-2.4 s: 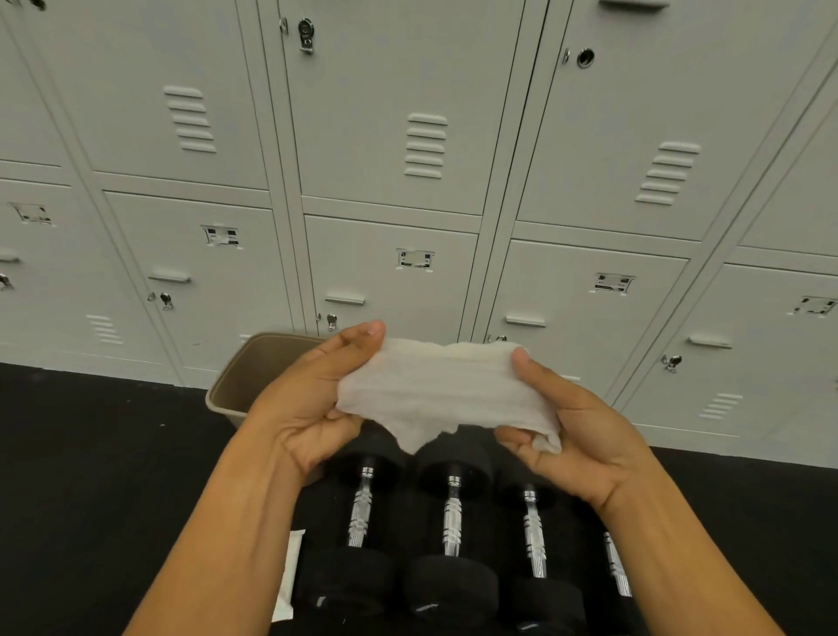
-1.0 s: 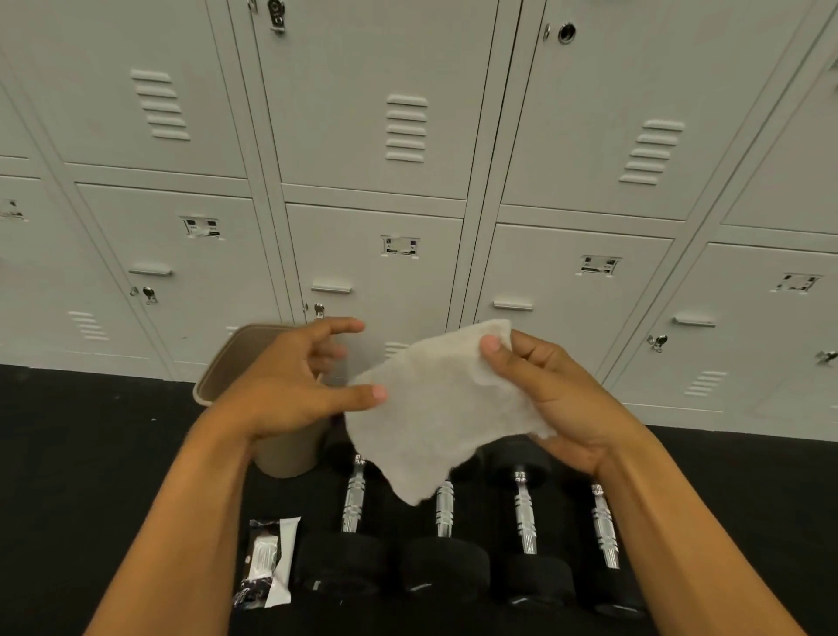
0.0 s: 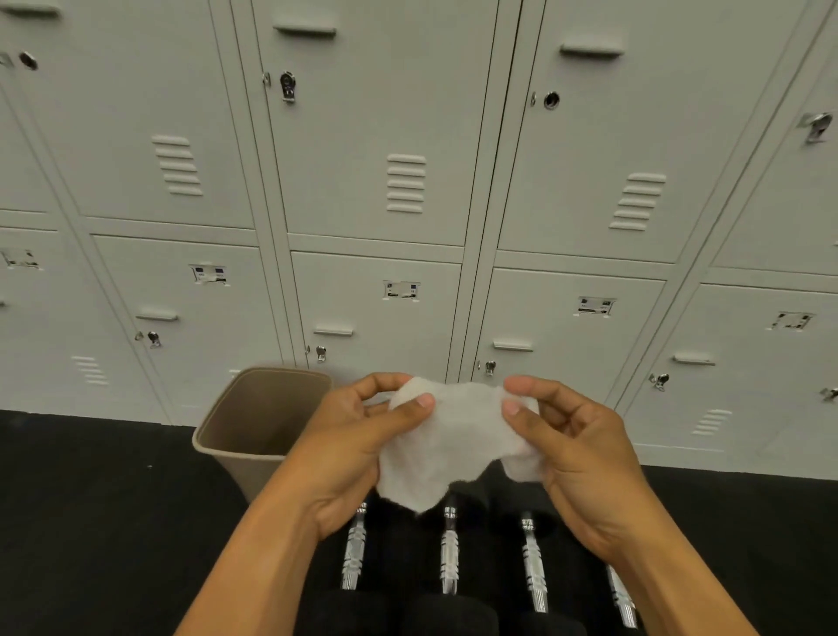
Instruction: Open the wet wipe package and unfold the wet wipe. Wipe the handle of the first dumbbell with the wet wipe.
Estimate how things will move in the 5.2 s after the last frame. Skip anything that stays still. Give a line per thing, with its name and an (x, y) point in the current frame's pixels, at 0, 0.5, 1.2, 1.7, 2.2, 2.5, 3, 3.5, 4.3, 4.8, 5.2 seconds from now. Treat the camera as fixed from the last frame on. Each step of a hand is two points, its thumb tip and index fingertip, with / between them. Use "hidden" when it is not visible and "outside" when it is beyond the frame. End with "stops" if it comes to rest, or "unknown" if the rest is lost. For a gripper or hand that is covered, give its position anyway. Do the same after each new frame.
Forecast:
white wet wipe: (453, 435) (473, 445) (452, 412) (449, 405) (411, 459) (447, 453) (402, 463) (355, 485) (357, 524) (350, 520) (349, 530)
left hand: (424, 406)/(421, 381) (428, 426)/(406, 386) (398, 365)/(397, 361) (389, 361)/(413, 373) (426, 369)/(435, 382) (437, 411)/(412, 348) (385, 435)/(388, 434) (334, 473)/(314, 444) (349, 534)/(351, 504) (334, 527)/(329, 502) (329, 595)/(320, 581)
right hand: (514, 412)/(504, 386) (510, 449)/(515, 397) (516, 383)/(512, 380) (506, 399)/(500, 402) (432, 445)/(414, 425) (448, 393)/(461, 362) (429, 433)/(432, 431) (375, 467)/(371, 464) (372, 513)/(369, 518) (381, 514)/(396, 510) (342, 518)/(347, 511)

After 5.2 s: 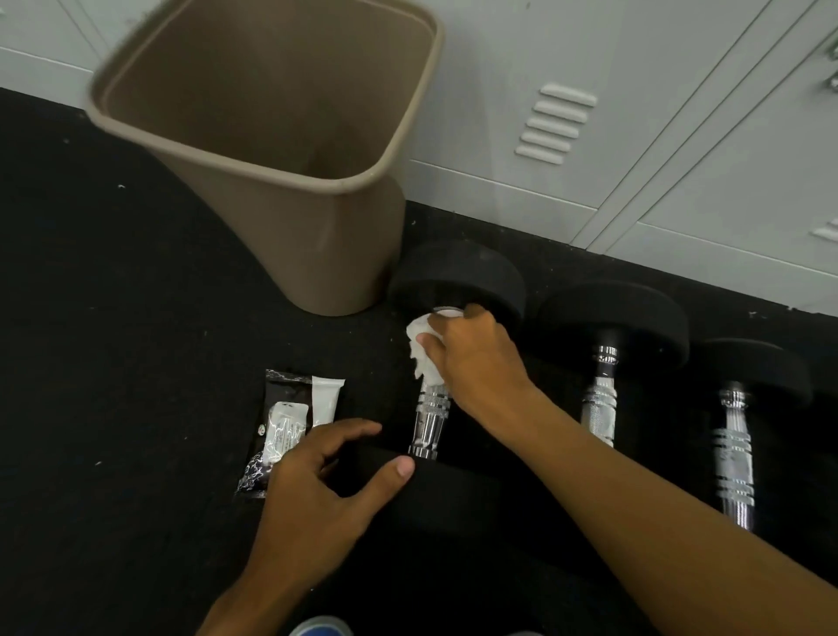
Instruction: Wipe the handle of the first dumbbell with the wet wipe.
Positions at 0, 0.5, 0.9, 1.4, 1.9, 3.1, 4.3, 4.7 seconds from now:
white wet wipe: (431, 345) (435, 353) (437, 345) (423, 368) (439, 371) (428, 382) (441, 422) (430, 410)
left hand: (407, 473)/(385, 426) (402, 477)/(377, 427) (407, 472)/(371, 411) (405, 466)/(364, 426) (406, 475)/(378, 426) (402, 474)/(385, 434) (402, 472)/(384, 439) (407, 471)/(387, 441)
right hand: (422, 327)/(429, 314) (441, 339)/(439, 333) (449, 328)/(446, 320) (425, 353)/(425, 352) (447, 348)/(442, 342) (414, 390)/(412, 372) (444, 408)/(431, 402) (421, 403)/(415, 398)

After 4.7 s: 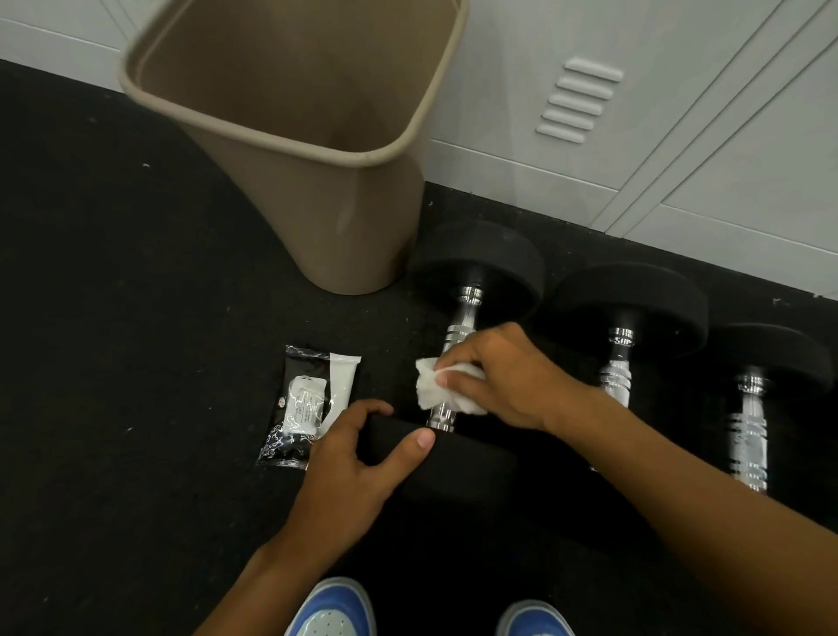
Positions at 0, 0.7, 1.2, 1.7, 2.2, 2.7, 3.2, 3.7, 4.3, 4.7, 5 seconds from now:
white wet wipe: (445, 386) (450, 365) (441, 364) (455, 391) (455, 334) (437, 347) (460, 341) (459, 315) (456, 349) (463, 328) (436, 360)
right hand: (437, 378)/(431, 373) (446, 357)/(440, 353) (434, 367)/(426, 364) (454, 382)/(448, 376) (453, 322)/(451, 319) (441, 340)/(435, 344) (467, 329)/(455, 324) (461, 306)/(457, 293) (460, 342)/(452, 331) (470, 321)/(462, 306) (449, 365)/(441, 355)

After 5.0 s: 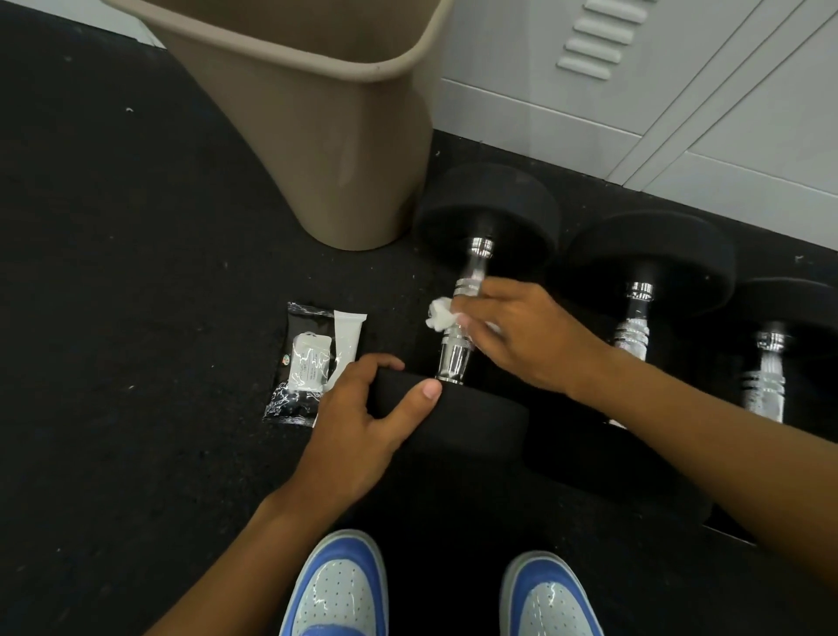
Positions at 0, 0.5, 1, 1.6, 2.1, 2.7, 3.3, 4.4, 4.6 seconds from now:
white wet wipe: (446, 315) (461, 329) (445, 329) (471, 366) (462, 364) (471, 345) (473, 310) (471, 289) (491, 278)
right hand: (461, 318)/(451, 310) (464, 316)/(449, 312) (443, 320)/(429, 320) (467, 367)/(473, 362) (468, 368)/(472, 380) (486, 334)/(475, 344) (496, 295)/(489, 299) (488, 275)/(476, 284) (504, 268)/(489, 285)

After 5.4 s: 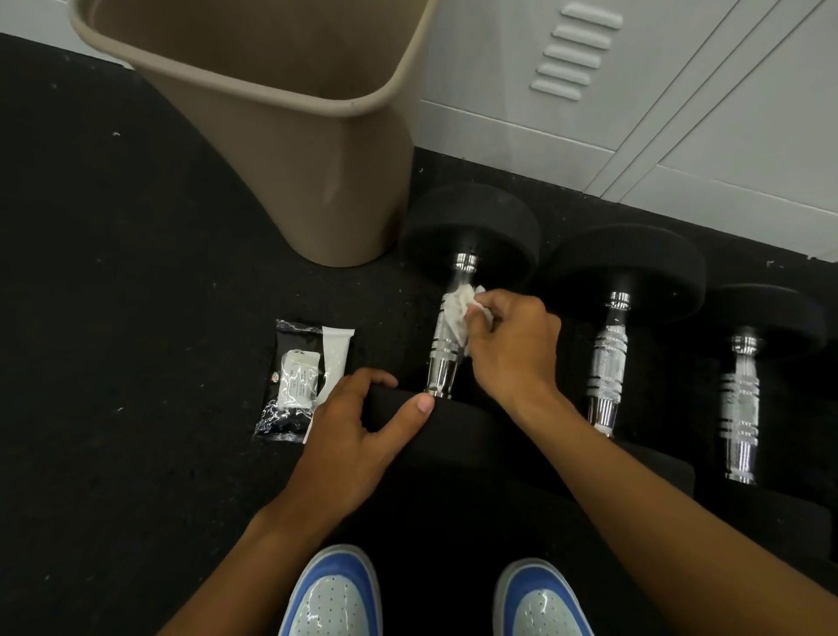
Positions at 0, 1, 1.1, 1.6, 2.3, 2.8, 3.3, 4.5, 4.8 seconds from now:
white wet wipe: (463, 312) (467, 352) (470, 350) (464, 374) (466, 360) (470, 348) (470, 350) (479, 316) (475, 292)
right hand: (473, 303)/(462, 316) (473, 329)/(468, 337) (474, 329)/(470, 347) (457, 370)/(460, 375) (472, 342)/(468, 349) (476, 330)/(468, 333) (479, 335)/(477, 347) (482, 306)/(471, 320) (484, 280)/(470, 287)

